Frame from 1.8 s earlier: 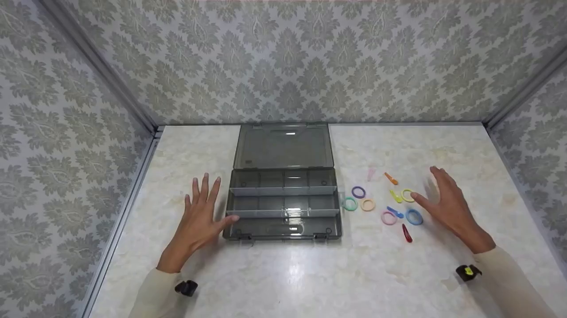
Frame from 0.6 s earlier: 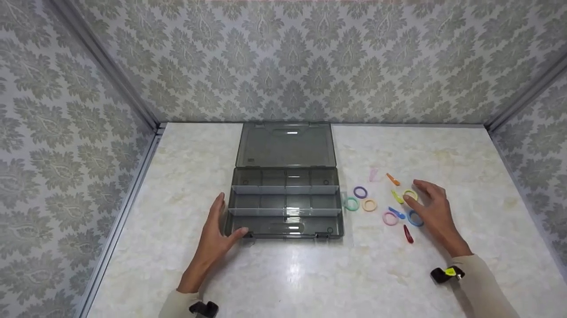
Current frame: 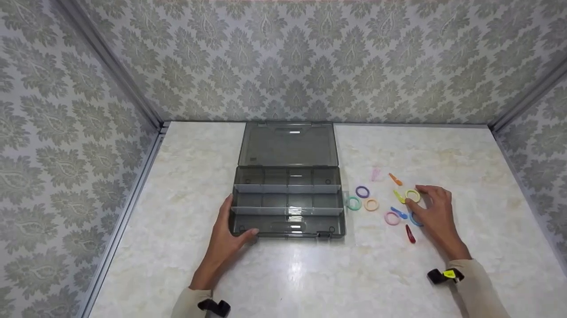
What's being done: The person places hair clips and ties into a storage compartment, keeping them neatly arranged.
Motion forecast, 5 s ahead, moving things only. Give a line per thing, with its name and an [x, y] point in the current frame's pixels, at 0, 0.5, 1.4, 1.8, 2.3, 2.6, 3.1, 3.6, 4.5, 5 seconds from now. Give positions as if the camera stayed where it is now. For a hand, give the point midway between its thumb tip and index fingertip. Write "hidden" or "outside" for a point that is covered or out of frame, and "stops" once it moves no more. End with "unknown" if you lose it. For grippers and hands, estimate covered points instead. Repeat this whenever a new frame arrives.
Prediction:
yellow hair tie: [413, 195] [414, 196] [413, 193] [401, 186] [377, 181] [363, 178] [343, 175] [319, 173] [282, 181] [275, 186]
right hand: [405, 193] [406, 193] [406, 191] [394, 187] [369, 181] [356, 178] [335, 174] [313, 172] [277, 181] [269, 185]

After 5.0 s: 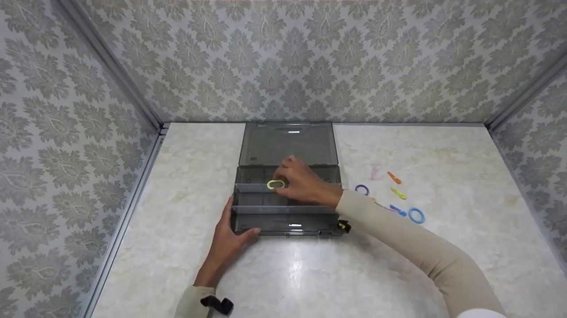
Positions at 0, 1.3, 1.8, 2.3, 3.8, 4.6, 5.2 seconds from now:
yellow hair tie: [276, 185] [252, 195] [250, 179] [250, 176] [252, 181] stops
right hand: [270, 184] [245, 194] [244, 179] [243, 175] [317, 157] [363, 153] [380, 162]

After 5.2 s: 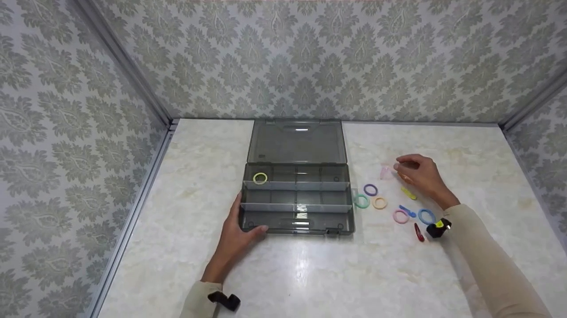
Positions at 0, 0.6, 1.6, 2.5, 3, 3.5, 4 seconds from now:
orange hair clip: [405, 178] [405, 178] [404, 177] [377, 171] [345, 173] [326, 176] [313, 178]
right hand: [390, 162] [403, 175] [403, 178] [376, 172] [345, 173] [326, 175] [314, 176]

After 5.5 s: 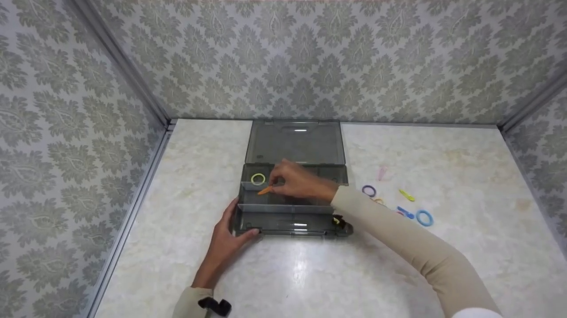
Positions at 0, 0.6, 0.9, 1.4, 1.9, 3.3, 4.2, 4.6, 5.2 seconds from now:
orange hair clip: [265, 190] [254, 195] [252, 196] [258, 200] stops
right hand: [265, 187] [252, 191] [250, 191] [252, 191] [279, 176] [369, 183] [387, 187] [399, 193] [406, 197]

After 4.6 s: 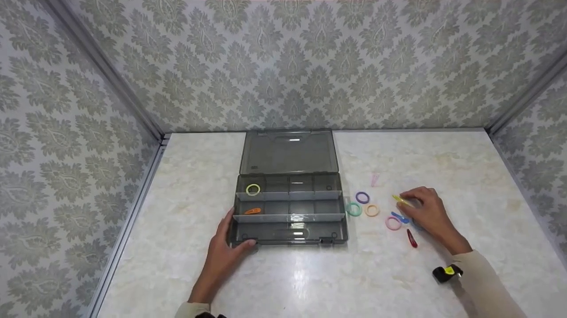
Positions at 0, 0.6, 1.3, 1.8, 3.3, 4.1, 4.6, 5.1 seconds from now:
yellow hair clip: [400, 200] [400, 200] [400, 201] [382, 193] [311, 186] [284, 191] [274, 203] [266, 209]
right hand: [392, 198] [400, 203] [399, 202] [383, 195] [312, 187] [285, 191] [275, 201] [268, 205]

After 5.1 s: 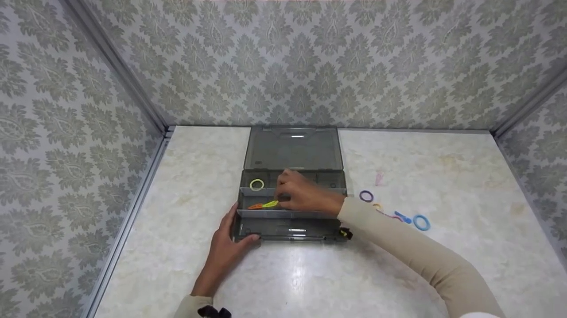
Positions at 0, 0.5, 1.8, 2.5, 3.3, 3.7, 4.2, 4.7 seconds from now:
pale pink hair clip: [379, 178] [379, 178] [379, 178] [379, 178] [379, 178] [379, 178] [370, 176] [348, 177]
right hand: [272, 201] [271, 203] [341, 179] [370, 172] [372, 176] [372, 177] [362, 175] [341, 178]

